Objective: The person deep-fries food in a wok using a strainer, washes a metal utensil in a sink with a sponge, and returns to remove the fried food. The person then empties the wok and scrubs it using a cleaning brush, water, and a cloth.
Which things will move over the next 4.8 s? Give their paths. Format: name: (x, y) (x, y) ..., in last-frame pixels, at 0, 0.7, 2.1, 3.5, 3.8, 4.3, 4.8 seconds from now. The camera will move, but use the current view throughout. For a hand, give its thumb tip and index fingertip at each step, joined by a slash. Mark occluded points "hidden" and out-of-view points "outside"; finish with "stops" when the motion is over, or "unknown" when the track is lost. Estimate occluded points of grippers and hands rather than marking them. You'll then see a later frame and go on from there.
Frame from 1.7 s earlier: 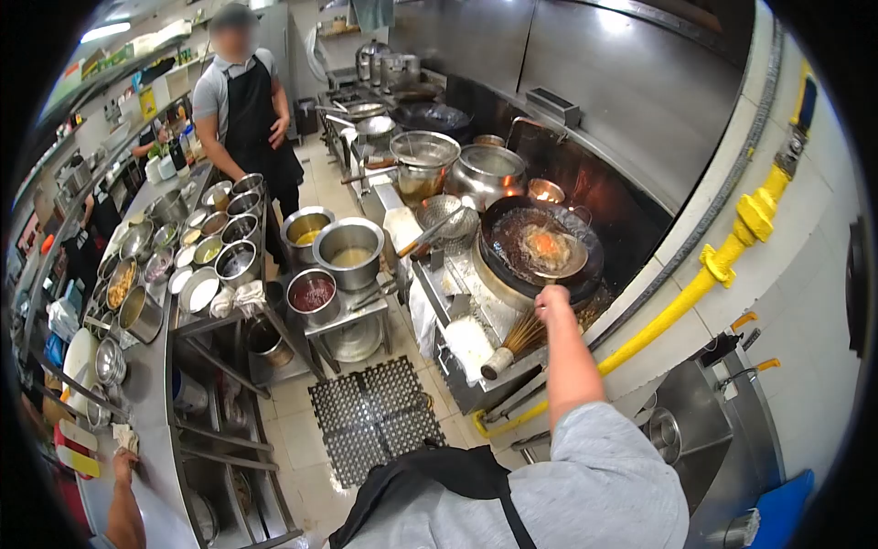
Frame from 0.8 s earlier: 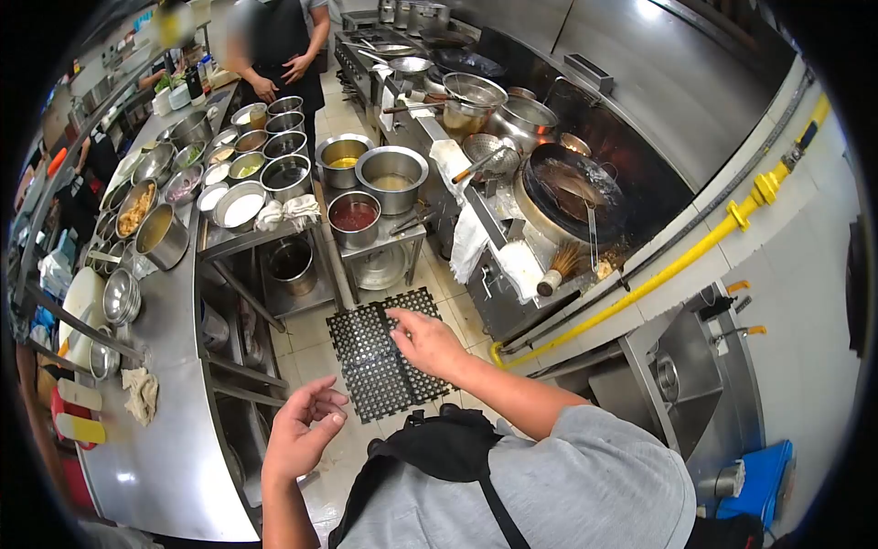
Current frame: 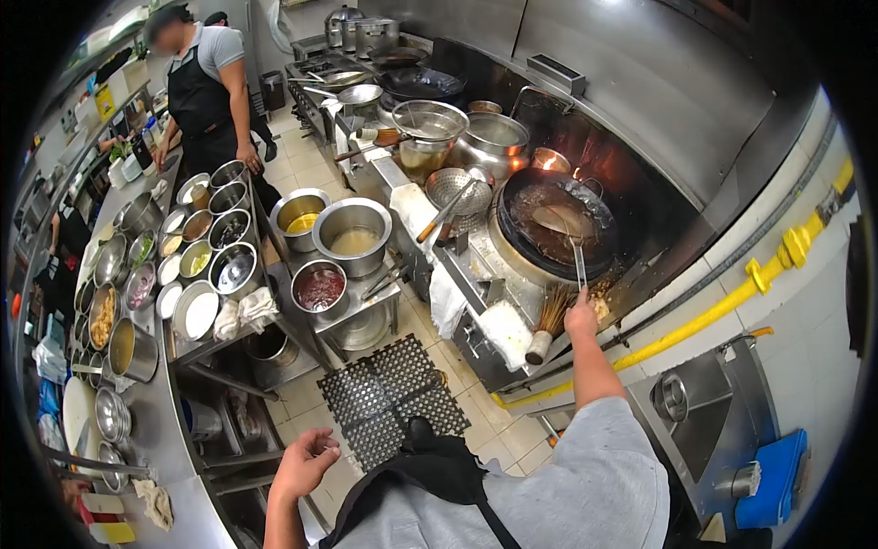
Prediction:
fine mesh skimmer with wire handle: (562, 225) (547, 235) (542, 213) (557, 231) (562, 223) (588, 218) (584, 209)
piece of battered fried food: hidden (553, 221) (532, 208) (534, 218) (540, 214) (560, 214) (582, 183)
left hand: (336, 453)/(329, 434) (294, 416)/(296, 401) (298, 397)/(298, 388) (290, 400)/(289, 394) (299, 411)/(297, 406) (313, 402)/(310, 397) (303, 393)/(303, 390)
right hand: (573, 309)/(590, 288) (565, 263)/(561, 254) (545, 261)/(544, 259) (550, 265)/(552, 262) (562, 262)/(564, 259) (588, 259)/(588, 259) (597, 249)/(595, 247)

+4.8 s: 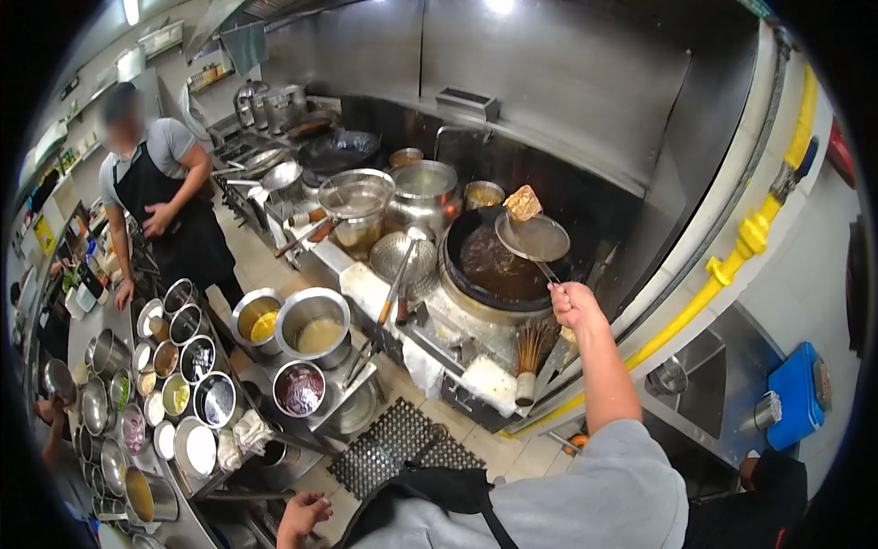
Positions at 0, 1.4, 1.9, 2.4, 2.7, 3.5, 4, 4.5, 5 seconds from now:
fine mesh skimmer with wire handle: (532, 237) (500, 271) stops
piece of battered fried food: (523, 203) (508, 237) stops
long steel ladle with wooden grip: (399, 276) (399, 276) (395, 242) (436, 180) (418, 179) (414, 215) (427, 264) (526, 307) (609, 256)
right hand: (556, 282)/(554, 281) (425, 415)/(445, 384) (370, 257)/(373, 264) (427, 206)/(428, 211) (414, 180)/(417, 181) (415, 219)/(414, 223) (442, 283)/(433, 286) (547, 350)/(533, 347) (623, 257)/(607, 254)

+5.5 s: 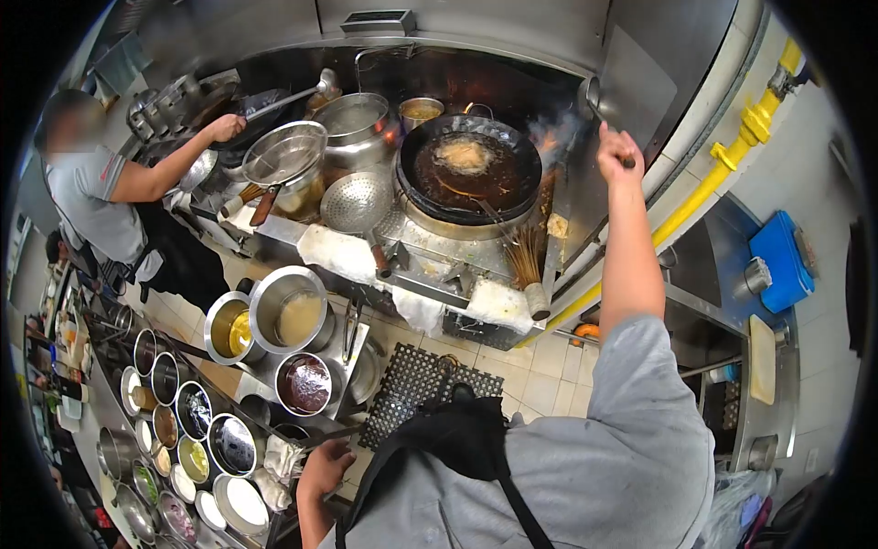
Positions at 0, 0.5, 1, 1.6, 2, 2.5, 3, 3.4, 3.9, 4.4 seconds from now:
long steel ladle with wooden grip: (605, 124) (554, 248) (376, 116) (363, 124) (375, 153) (447, 266) (561, 282) (581, 222) (575, 170) (586, 167)
left hand: (352, 460)/(342, 447) (325, 488)/(323, 478) (317, 436)/(320, 433) (327, 441)/(328, 437) (327, 476)/(322, 466) (344, 469)/(336, 457) (398, 454)/(388, 441) (413, 450)/(403, 440) (417, 470)/(411, 462) (414, 459)/(409, 451)
right hand: (625, 132)/(602, 122) (578, 309)/(563, 299) (367, 134)/(368, 137) (359, 114)/(369, 114) (381, 157)/(377, 166) (492, 300)/(479, 303) (604, 326)/(595, 325) (599, 232)/(603, 239) (574, 193)/(579, 198) (590, 225)/(596, 210)

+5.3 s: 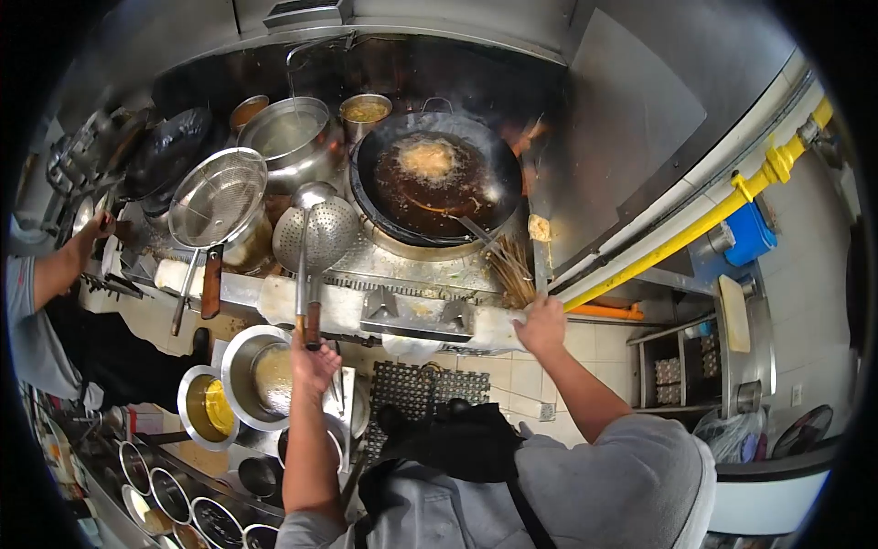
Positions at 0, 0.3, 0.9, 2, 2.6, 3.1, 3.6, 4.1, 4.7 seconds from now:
left hand: (293, 330)/(321, 341) (291, 375)/(314, 378) (379, 416)/(382, 419) (387, 425)/(380, 420) (428, 430)/(420, 426) (413, 459)/(402, 456) outside outside outside
right hand: (516, 320)/(527, 298) (564, 312)/(560, 287) (563, 302)/(552, 289) (534, 281)/(515, 280) (563, 285)/(552, 262) (517, 333)/(526, 302) (466, 475)/(432, 466) (447, 451)/(432, 436) (424, 490)/(409, 472)

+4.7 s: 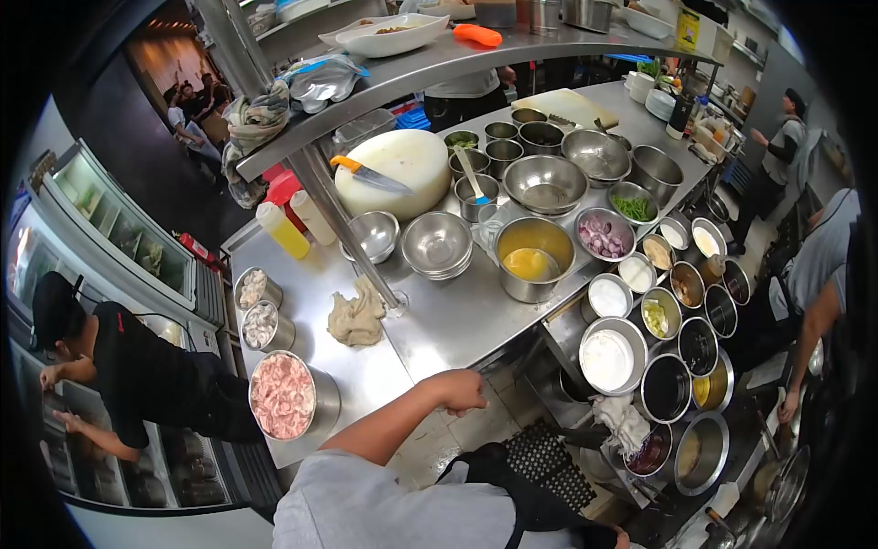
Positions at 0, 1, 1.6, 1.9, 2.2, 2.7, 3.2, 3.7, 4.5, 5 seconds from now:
large wire strainer with wooden handle: (787, 487) (787, 487) (791, 485) hidden hidden outside outside outside outside outside
left hand: (486, 402)/(470, 406) (617, 540)/(613, 528) (784, 496)/(780, 500) unknown

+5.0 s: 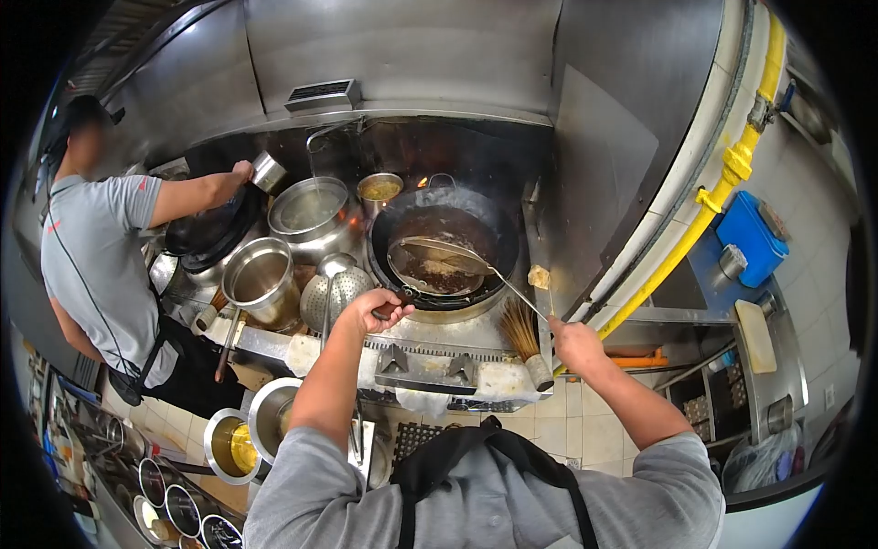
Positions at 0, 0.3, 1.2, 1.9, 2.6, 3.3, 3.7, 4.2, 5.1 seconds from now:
fine mesh skimmer with wire handle: (446, 257) (454, 254) (447, 223) (440, 233) (493, 237) hidden hidden hidden hidden
piece of battered fried food: (439, 266) (434, 265) (433, 254) (432, 255) (430, 244) (447, 235) (447, 235) (447, 235) hidden
large wire strainer with wooden handle: (436, 268) (432, 265) (430, 263) (431, 262) (427, 248) (444, 242) (444, 242) (444, 242) hidden
left hand: (398, 300)/(405, 304) (400, 302)/(407, 305) (400, 299)/(406, 302) (404, 298)/(410, 301) (408, 289)/(408, 293) (417, 548)/outside outside outside outside
right hand: (561, 335)/(551, 319) (560, 338)/(551, 323) (532, 314)/(523, 305) (521, 320)/(514, 310) (515, 298)/(512, 305) (548, 458)/(551, 461) (457, 476)/(470, 475) (537, 490)/(543, 481) (523, 490)/(529, 483)

